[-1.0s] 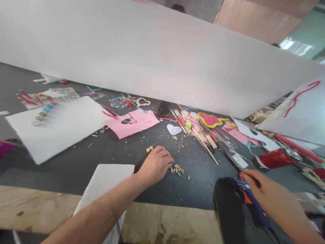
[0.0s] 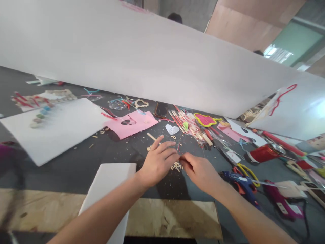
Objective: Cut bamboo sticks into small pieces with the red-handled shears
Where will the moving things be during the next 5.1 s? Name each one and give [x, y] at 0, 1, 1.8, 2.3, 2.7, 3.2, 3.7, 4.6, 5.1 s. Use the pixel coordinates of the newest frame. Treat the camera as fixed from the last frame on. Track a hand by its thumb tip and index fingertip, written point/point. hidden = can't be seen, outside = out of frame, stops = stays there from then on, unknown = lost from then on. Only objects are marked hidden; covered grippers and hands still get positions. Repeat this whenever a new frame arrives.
bare bamboo stick: [165, 147] [154, 147] [165, 165] [162, 172] stops
left hand: [176, 158]/[180, 157] [161, 145]/[169, 142] [174, 151]/[179, 146] [179, 156]/[178, 161] [179, 158]/[179, 162] [179, 159]/[178, 164] [178, 157]/[176, 162] [178, 161]/[179, 164] [177, 160]/[175, 166]
right hand: [182, 161]/[180, 165] [202, 134]/[202, 135] [191, 156]/[190, 157] [182, 156]/[182, 155] [180, 159]/[179, 160] [179, 159]/[178, 159] [178, 158]/[177, 161] stops

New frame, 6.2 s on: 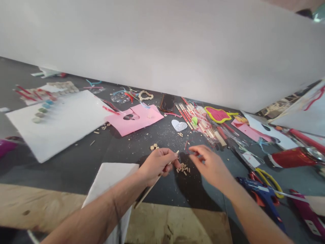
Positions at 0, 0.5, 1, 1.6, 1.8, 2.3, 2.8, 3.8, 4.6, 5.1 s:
red-handled shears: [217, 133] [214, 130] [212, 145] [208, 178] [204, 175] [202, 175] [200, 175] [199, 171] [198, 173] [198, 170]
left hand: [179, 154]/[174, 161] [173, 147]/[169, 153] [176, 152]/[171, 158] [180, 154]/[174, 161] [180, 153]/[175, 160] [182, 155]/[176, 162] [182, 157]/[177, 162] [183, 154]/[178, 162] [182, 155]/[175, 162] [182, 157]/[177, 161]
right hand: [194, 153]/[191, 148] [214, 132]/[215, 128] unknown

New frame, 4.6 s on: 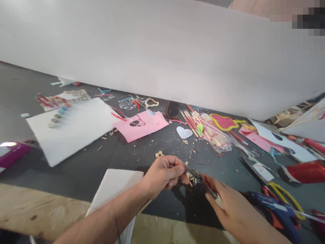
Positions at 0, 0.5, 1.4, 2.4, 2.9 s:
red-handled shears: [206, 185] [204, 181] [203, 183] [203, 182] [217, 153]
right hand: [207, 191]/[201, 176] [209, 190]/[202, 173] [210, 192]/[201, 177] [208, 192]/[203, 180] [218, 163]/[220, 150]

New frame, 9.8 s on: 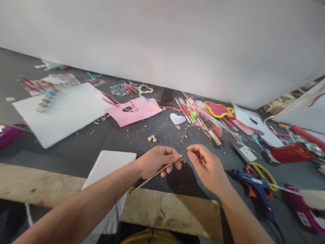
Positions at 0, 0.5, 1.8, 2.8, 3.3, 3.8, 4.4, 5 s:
bare bamboo stick: [156, 174] [158, 172] [158, 173] [159, 172] [160, 172] [154, 167] [152, 167] [151, 167]
red-handled shears: [212, 131] [212, 131] [212, 131] [212, 131] [212, 131] [212, 131] [214, 130] [218, 126]
left hand: [182, 154]/[179, 161] [183, 156]/[179, 159] [181, 160]/[181, 163] [180, 159]/[177, 165] [179, 159]/[177, 165] [175, 149]/[172, 154] [174, 145]/[171, 153] [173, 146]/[169, 151]
right hand: [191, 154]/[188, 150] [183, 157]/[181, 160] [182, 155]/[183, 162] [182, 155]/[183, 162] [183, 155]/[182, 161] [185, 153]/[182, 155] [214, 134]/[213, 133] [219, 128]/[221, 132]

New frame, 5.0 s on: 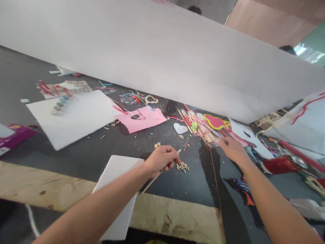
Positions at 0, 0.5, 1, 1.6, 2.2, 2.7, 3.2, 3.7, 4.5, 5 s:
bare bamboo stick: [160, 172] [163, 170] [162, 160] [164, 164] [165, 167] [166, 167] [167, 166] stops
red-handled shears: [216, 138] [227, 148] [197, 161] [197, 165] [197, 168] [197, 168] [194, 167] [193, 163] [193, 165] [191, 162]
left hand: [181, 153]/[177, 158] [180, 150]/[176, 156] [176, 141]/[172, 147] [180, 145]/[175, 151] [182, 151]/[179, 156] [182, 151]/[178, 157] [184, 153]/[179, 158] [183, 152]/[179, 156] [184, 152]/[178, 159] [183, 152]/[179, 156]
right hand: [217, 139]/[219, 143] [221, 165]/[218, 154] [201, 170]/[190, 158] [201, 175]/[191, 164] [200, 178]/[190, 165] [200, 174]/[194, 160] [195, 173]/[192, 163] [202, 173]/[193, 159] [198, 173]/[192, 157] [200, 172]/[191, 156]

